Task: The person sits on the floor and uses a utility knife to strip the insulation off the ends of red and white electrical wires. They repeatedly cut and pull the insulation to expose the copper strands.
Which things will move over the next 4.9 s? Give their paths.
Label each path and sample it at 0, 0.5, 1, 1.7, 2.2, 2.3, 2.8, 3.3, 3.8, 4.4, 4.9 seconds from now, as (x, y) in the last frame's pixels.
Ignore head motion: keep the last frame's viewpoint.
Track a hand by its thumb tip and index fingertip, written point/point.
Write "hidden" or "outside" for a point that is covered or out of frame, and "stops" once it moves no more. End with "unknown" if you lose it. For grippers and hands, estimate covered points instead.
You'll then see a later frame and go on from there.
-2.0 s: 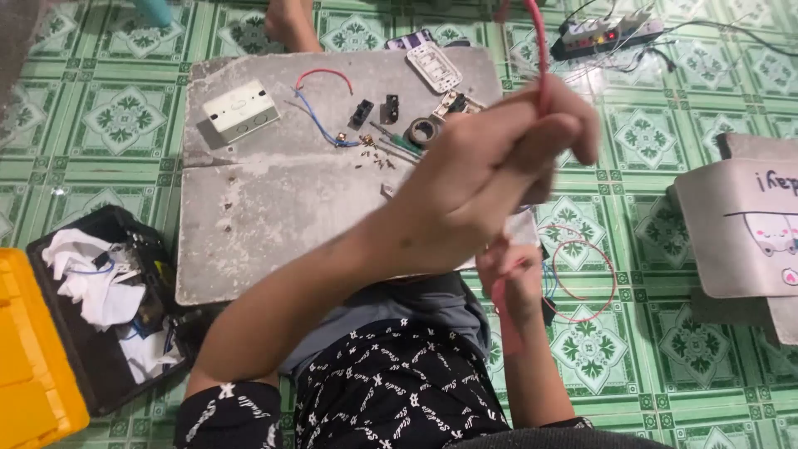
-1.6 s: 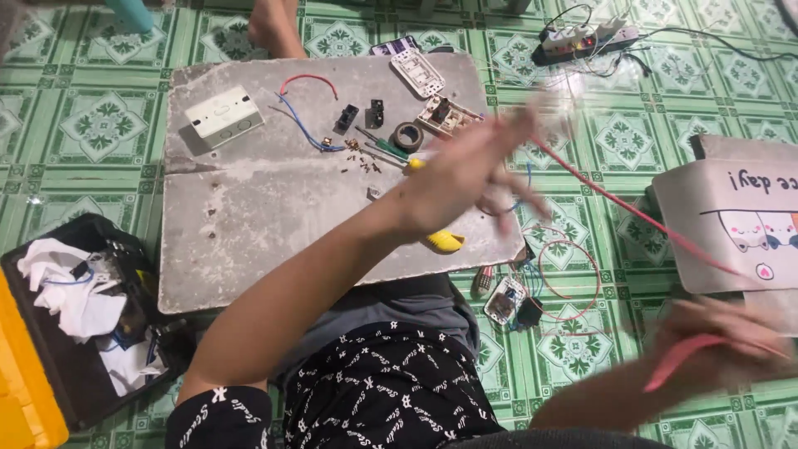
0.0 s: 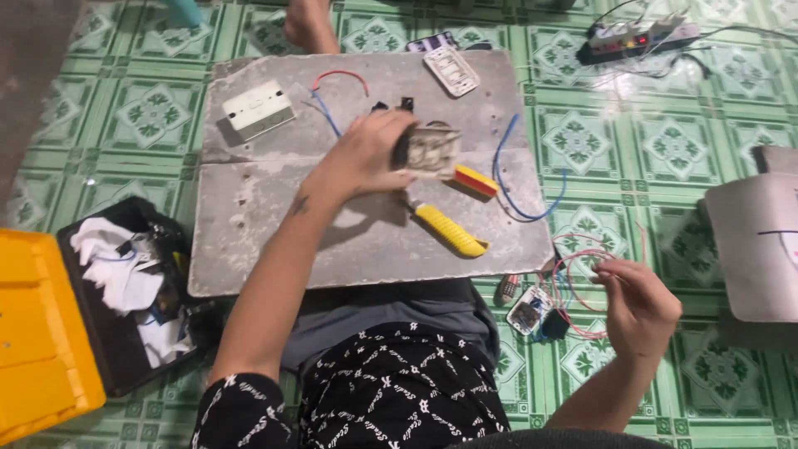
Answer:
yellow utility knife: (445, 228) (445, 228) (445, 228) (440, 218) (472, 224) (465, 230) (473, 230) (458, 226) (457, 219) (442, 238) (441, 242)
beige switch plate with black module: (426, 150) (315, 210) (303, 208) stops
short red wire piece: (586, 254) (444, 265) (396, 244) (384, 232) (403, 232) (418, 237) (427, 251) (413, 226) (416, 242) (412, 228) (412, 236)
left hand: (412, 179)/(420, 122) (314, 236)/(301, 196) (392, 261)/(399, 245) (384, 230)/(397, 235) (402, 234)/(409, 253) (417, 241)/(423, 256) (426, 251)/(432, 270) (412, 229)/(426, 239) (411, 224)/(421, 228) (411, 234)/(413, 250) (427, 250)/(407, 261)
right hand: (606, 272)/(602, 267) (465, 263)/(463, 260) (403, 249)/(394, 242) (440, 231)/(443, 206) (441, 239)/(441, 218) (430, 246)/(430, 224) (421, 254)/(432, 245) (438, 231)/(446, 201) (448, 229)/(452, 201) (439, 248)/(437, 225) (438, 252)/(435, 229)

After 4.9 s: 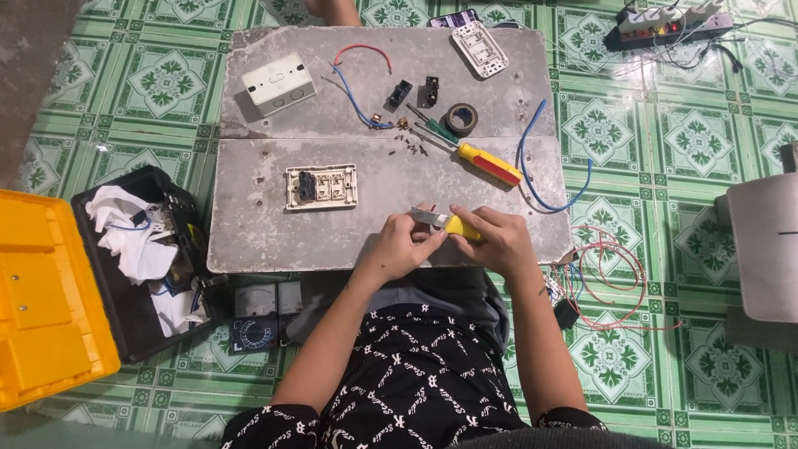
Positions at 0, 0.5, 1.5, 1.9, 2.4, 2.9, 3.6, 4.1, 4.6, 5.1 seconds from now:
short red wire piece: (430, 218) (431, 218) (426, 219) (427, 220) (427, 223) (428, 225) (426, 225) (425, 226) (418, 226) (411, 215)
left hand: (445, 233)/(424, 243) (449, 223)/(430, 239) (449, 219)/(433, 235) (444, 221)/(428, 239) (451, 224)/(436, 237) (450, 224)/(434, 238) (448, 221)/(438, 235) (449, 220)/(420, 248) (442, 218)/(436, 229) (443, 218)/(435, 209)
right hand: (454, 236)/(452, 212) (455, 234)/(453, 212) (455, 231)/(453, 208) (454, 232)/(453, 208) (454, 233)/(453, 211) (455, 234)/(452, 212) (454, 234)/(452, 212) (454, 233)/(453, 210) (460, 230)/(463, 204) (462, 222)/(467, 196)

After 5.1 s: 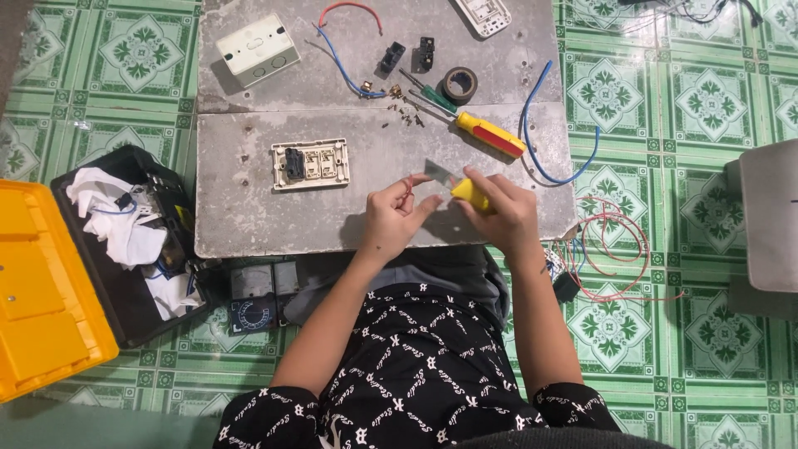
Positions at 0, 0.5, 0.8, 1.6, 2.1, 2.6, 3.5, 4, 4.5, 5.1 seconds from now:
yellow utility knife: (465, 191) (460, 190) (478, 175) (460, 193) (456, 199) stops
short red wire piece: (407, 193) (402, 186) (398, 165) (429, 189) (429, 192) (427, 193) (422, 201) stops
left hand: (441, 196)/(432, 187) (436, 182)/(428, 189) (412, 159)/(410, 154) (429, 187)/(433, 208) (435, 190)/(417, 220) (431, 195)/(419, 222) (447, 195)/(415, 226) (449, 194)/(428, 221) (445, 198)/(443, 196) (444, 204)/(445, 187)
right hand: (461, 199)/(467, 172) (458, 196)/(461, 171) (469, 183)/(480, 155) (455, 201)/(458, 174) (453, 207)/(453, 182) stops

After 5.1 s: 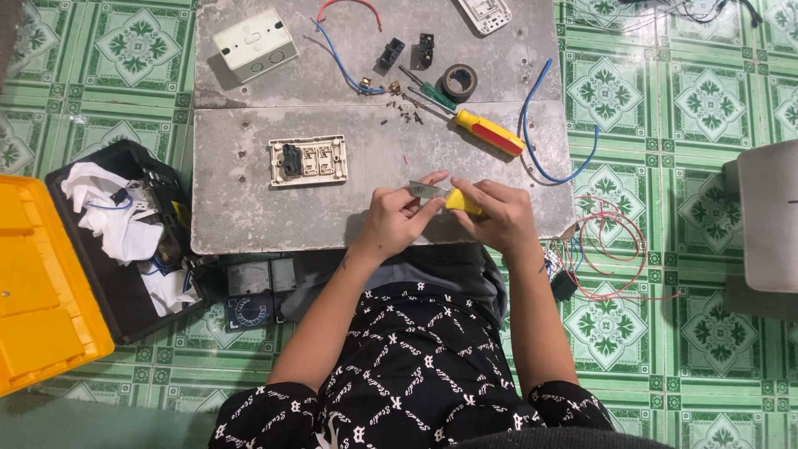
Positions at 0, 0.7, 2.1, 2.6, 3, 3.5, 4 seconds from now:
yellow utility knife: (458, 200) (459, 200) (459, 195) (461, 193) (468, 198) (496, 199) (480, 197)
short red wire piece: (420, 200) (421, 201) (418, 198) (420, 194) (420, 199) (426, 192) (445, 194)
left hand: (444, 201)/(445, 184) (447, 199)/(447, 182) (444, 191)/(441, 177) (444, 192)/(442, 177) (442, 185)/(453, 181) (436, 191)/(449, 183) (449, 193)/(449, 211)
right hand: (454, 207)/(453, 182) (456, 207)/(454, 183) (456, 201)/(457, 175) (457, 203)/(456, 176) (462, 208)/(457, 183) (470, 202)/(471, 177) (453, 184)/(448, 183)

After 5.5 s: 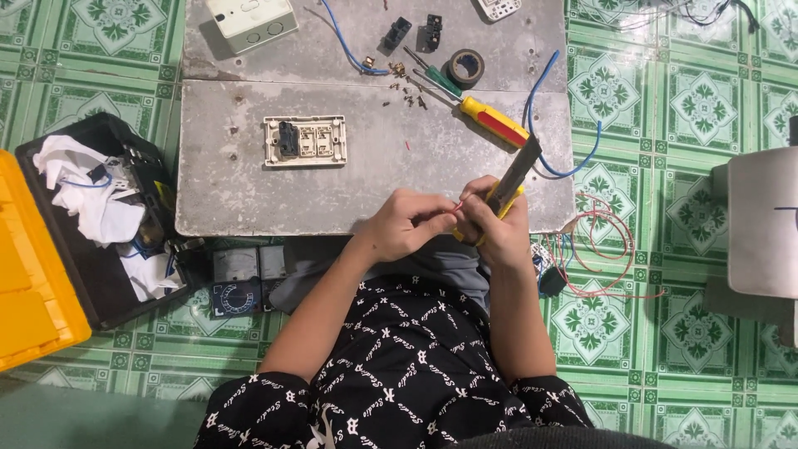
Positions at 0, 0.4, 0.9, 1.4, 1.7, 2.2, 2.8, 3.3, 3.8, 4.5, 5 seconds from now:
yellow utility knife: (504, 193) (506, 199) (514, 203) (508, 203) (506, 207) (505, 208) (503, 211) (485, 222) (483, 235) (506, 213) (489, 206)
short red wire piece: (456, 206) (456, 200) (463, 206) (458, 205) (459, 211) (456, 208) (452, 204) (443, 217) (445, 212) (456, 200) (447, 192)
left hand: (455, 213)/(465, 217) (452, 200)/(459, 212) (455, 206)/(464, 221) (454, 205)/(465, 219) (457, 208)/(468, 220) (453, 203)/(465, 215) (449, 205)/(457, 197) (440, 192)/(447, 196) (439, 189)/(444, 191) (448, 206)/(461, 199) (439, 194)/(454, 195)
right hand: (465, 197)/(462, 194) (466, 207)/(465, 197) (465, 207)/(470, 199) (464, 204)/(468, 201) (467, 208)/(469, 205) (455, 213)/(457, 209) (456, 205)/(460, 199) (454, 204)/(452, 201) (461, 206)/(460, 206) (467, 199)/(469, 193) (466, 211)/(471, 190)

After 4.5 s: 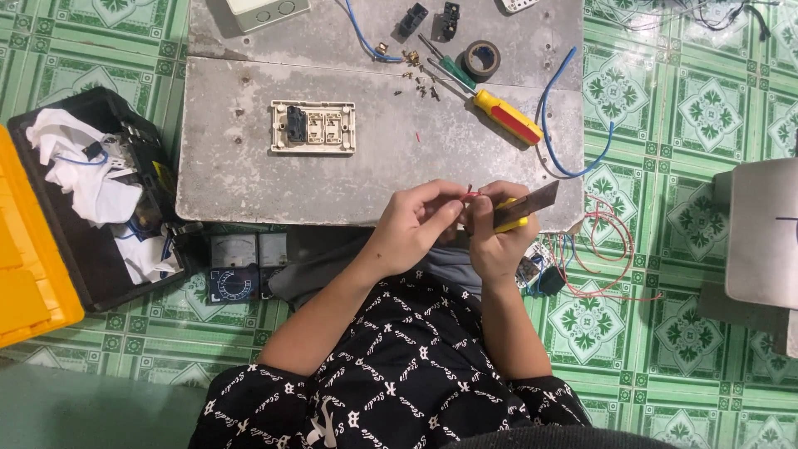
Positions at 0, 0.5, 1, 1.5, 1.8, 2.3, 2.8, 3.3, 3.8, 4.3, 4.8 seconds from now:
yellow utility knife: (516, 212) (501, 205) (464, 228) (479, 214) (467, 230) (464, 232) (457, 230) (452, 227) (446, 225) (444, 219) (442, 219)
short red wire piece: (466, 197) (459, 189) (447, 184) (430, 166) (429, 167) (430, 168) stops
left hand: (458, 203)/(472, 196) (451, 190)/(466, 192) (446, 183)/(455, 183) (433, 167)/(438, 163) (427, 168)/(428, 166) (427, 169)/(430, 166) (428, 171)/(431, 169) (427, 173)/(429, 171) (426, 175)/(426, 178) stops
right hand: (478, 196)/(480, 190) (477, 209)/(483, 188) (464, 224)/(442, 214) (466, 226)/(465, 189) (470, 230)/(463, 202) (466, 227)/(461, 198) (462, 223)/(454, 195) (450, 219)/(449, 193) (445, 217)/(454, 190) stops

